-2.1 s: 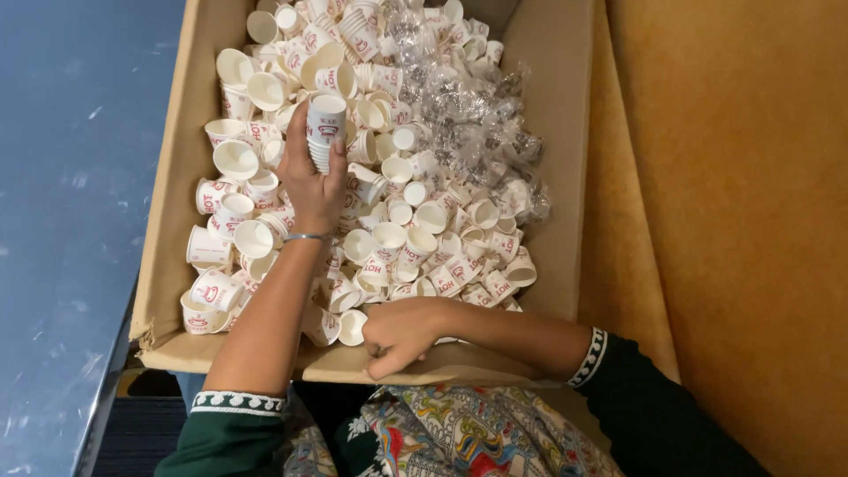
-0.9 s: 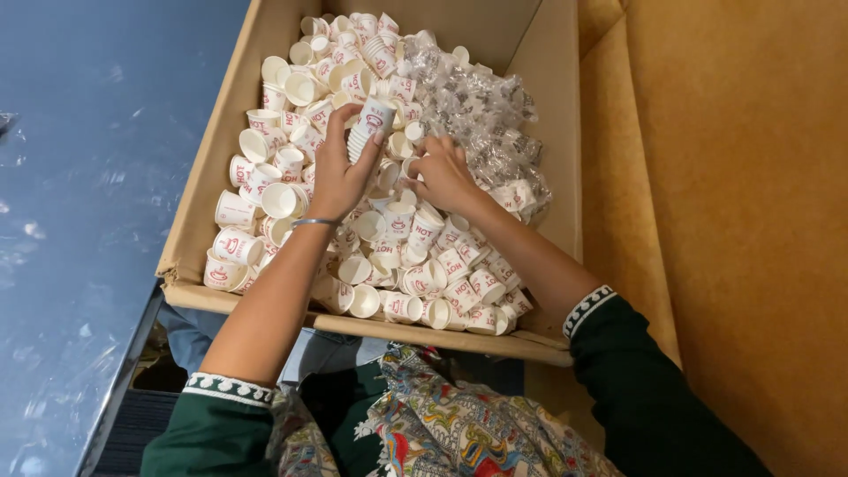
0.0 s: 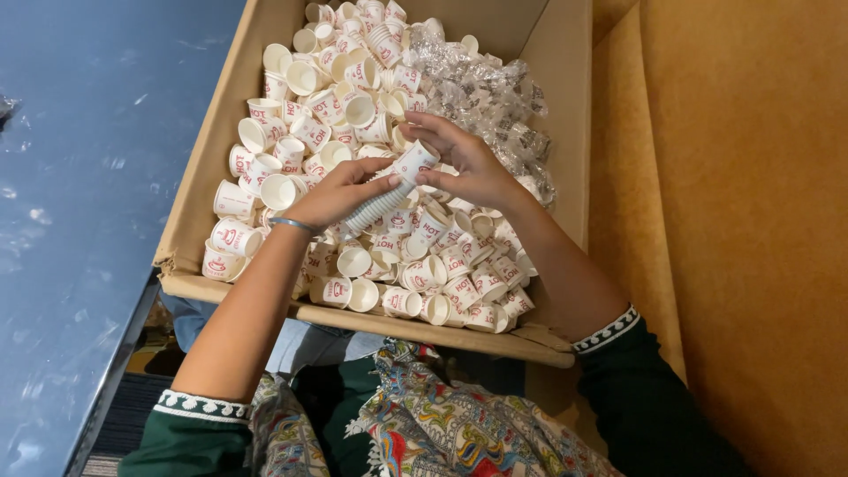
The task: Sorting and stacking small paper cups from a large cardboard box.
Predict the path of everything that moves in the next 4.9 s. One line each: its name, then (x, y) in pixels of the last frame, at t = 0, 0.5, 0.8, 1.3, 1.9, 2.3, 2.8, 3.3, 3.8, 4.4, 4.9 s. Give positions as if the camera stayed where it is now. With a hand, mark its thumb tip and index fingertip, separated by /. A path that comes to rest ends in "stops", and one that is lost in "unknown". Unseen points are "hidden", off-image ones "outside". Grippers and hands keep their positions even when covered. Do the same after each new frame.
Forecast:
stack of nested paper cups: (390, 189) (373, 168) (378, 171) (384, 177) (384, 179) (387, 183) (394, 187) (383, 164) (386, 185) (381, 178) (383, 177)
small white paper cup with red print: (417, 160) (384, 137) (391, 139) (398, 148) (399, 149) (403, 157) hidden hidden hidden hidden hidden
small white paper cup with red print: hidden hidden hidden hidden (440, 196) (431, 166) (428, 149) (396, 134) hidden hidden hidden
small white paper cup with red print: hidden hidden hidden hidden hidden hidden hidden (426, 141) (424, 144) (396, 139) (396, 138)
left hand: (397, 180)/(409, 177) (373, 147)/(386, 161) (379, 150)/(392, 160) (389, 158)/(400, 166) (389, 160)/(401, 163) (394, 164)/(406, 168) (404, 172)/(411, 171) (387, 150)/(394, 145) (397, 167)/(404, 162) (380, 148)/(398, 157) (378, 147)/(398, 161)
right hand: (416, 180)/(408, 116) (439, 167)/(434, 156) (467, 161)/(465, 151) (456, 161)/(457, 152) (442, 184)/(445, 177) (445, 162)/(456, 162) (442, 146)/(452, 148) (433, 150)/(424, 122) (431, 160)/(428, 124) (403, 170)/(394, 124) (399, 176)/(395, 125)

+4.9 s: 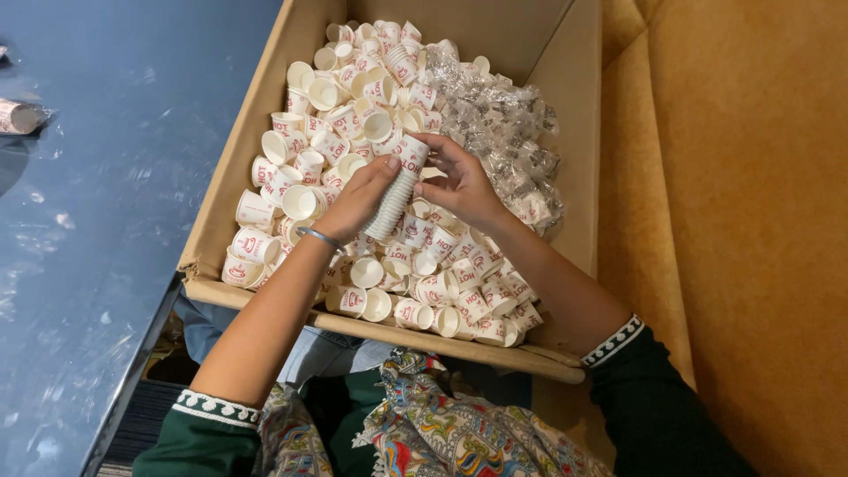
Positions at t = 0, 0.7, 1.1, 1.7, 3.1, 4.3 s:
right hand: (414, 189)/(412, 139) (413, 194)/(410, 137) (410, 197)/(409, 138) (407, 205)/(410, 136) (405, 219)/(412, 132) (395, 230)/(412, 131)

